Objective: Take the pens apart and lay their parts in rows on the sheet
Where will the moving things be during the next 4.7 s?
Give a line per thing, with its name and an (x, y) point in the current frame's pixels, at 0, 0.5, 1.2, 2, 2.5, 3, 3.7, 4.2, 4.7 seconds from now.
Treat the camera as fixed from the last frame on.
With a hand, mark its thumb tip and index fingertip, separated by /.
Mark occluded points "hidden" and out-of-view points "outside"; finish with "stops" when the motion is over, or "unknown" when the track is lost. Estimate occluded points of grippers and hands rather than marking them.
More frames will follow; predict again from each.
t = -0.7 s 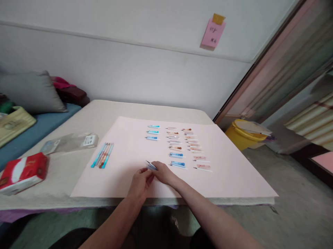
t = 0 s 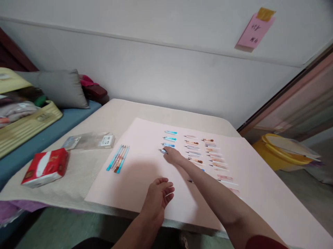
turquoise pen: (123, 160) (123, 160) (123, 160) (123, 160) (132, 163) (143, 166) (177, 198) (173, 192) (173, 191)
left hand: (172, 183)/(167, 180) (174, 185)/(168, 181) (173, 183)/(169, 181) (162, 178)/(163, 175) (163, 179)/(162, 176) (160, 179)/(158, 175) (172, 182)/(171, 178) (175, 186)/(173, 185) (175, 187)/(173, 184)
right hand: (167, 154)/(164, 152) (169, 153)/(166, 150) (165, 154)/(162, 152) (126, 167)/(125, 161) unknown

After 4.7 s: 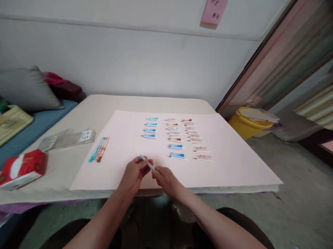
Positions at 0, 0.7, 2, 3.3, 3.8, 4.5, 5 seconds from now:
turquoise pen: (149, 165) (151, 163) (154, 165) (154, 168) (154, 169) (150, 169) (148, 168)
left hand: (148, 160)/(147, 158) (147, 158)/(147, 154) (145, 160)/(143, 161) (152, 165)/(150, 165) (152, 164)/(149, 165) (156, 170)/(154, 169) (157, 169)/(155, 168)
right hand: (154, 172)/(155, 179) (155, 170)/(156, 178) (160, 165)/(161, 170) (161, 171)/(161, 172) (160, 166)/(162, 174) (156, 169)/(152, 171) (156, 175)/(150, 169)

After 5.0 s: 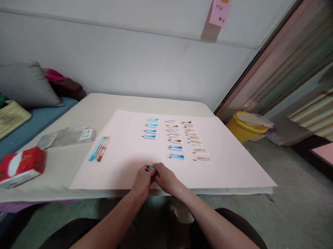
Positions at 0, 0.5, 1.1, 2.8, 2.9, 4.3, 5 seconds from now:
turquoise pen: (151, 168) (148, 153) (144, 144) (149, 144) stops
turquoise pen: (96, 150) (96, 150) (96, 150) (96, 150) (96, 150) hidden (155, 165)
left hand: (158, 170)/(156, 168) (147, 162)/(143, 159) (149, 160)/(146, 159) (144, 158)/(142, 157) (141, 157)/(140, 155) unknown
right hand: (157, 176)/(152, 169) (151, 157)/(148, 152) (146, 147)/(144, 141) (142, 167)/(138, 166) (146, 177)/(143, 177) (156, 191)/(153, 185) (161, 164)/(160, 172)

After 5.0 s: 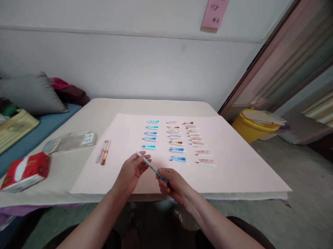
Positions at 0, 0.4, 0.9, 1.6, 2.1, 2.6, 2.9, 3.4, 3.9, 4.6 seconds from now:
turquoise pen: (153, 169) (151, 168) (152, 166) (152, 169) (151, 169) (150, 169) (142, 162) (154, 166) (155, 170) (155, 171)
left hand: (144, 157)/(146, 155) (150, 162)/(151, 163) (147, 160)/(149, 159) (148, 161)/(148, 161) (152, 164)/(150, 167) (145, 159)/(144, 160) (138, 156)/(138, 158) (138, 157)/(138, 158) (151, 164)/(151, 164) (151, 167)/(150, 166)
right hand: (159, 168)/(158, 177) (157, 173)/(155, 181) (157, 173)/(157, 180) (156, 175)/(156, 181) (156, 175)/(155, 182) (156, 176)/(158, 182) (160, 172)/(159, 178) (164, 171)/(168, 176) (163, 173)/(167, 176) (165, 166)/(164, 170)

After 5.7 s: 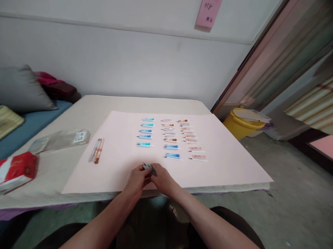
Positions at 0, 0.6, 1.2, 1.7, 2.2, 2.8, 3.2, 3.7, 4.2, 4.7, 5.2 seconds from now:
turquoise pen: (149, 168) (141, 156) (136, 152) (136, 153) (140, 153) stops
right hand: (154, 176)/(148, 171) (144, 160)/(142, 158) (141, 154)/(138, 152) (141, 155)/(138, 152) (149, 169)/(147, 168) (153, 176)/(151, 170) (153, 175)/(151, 170) stops

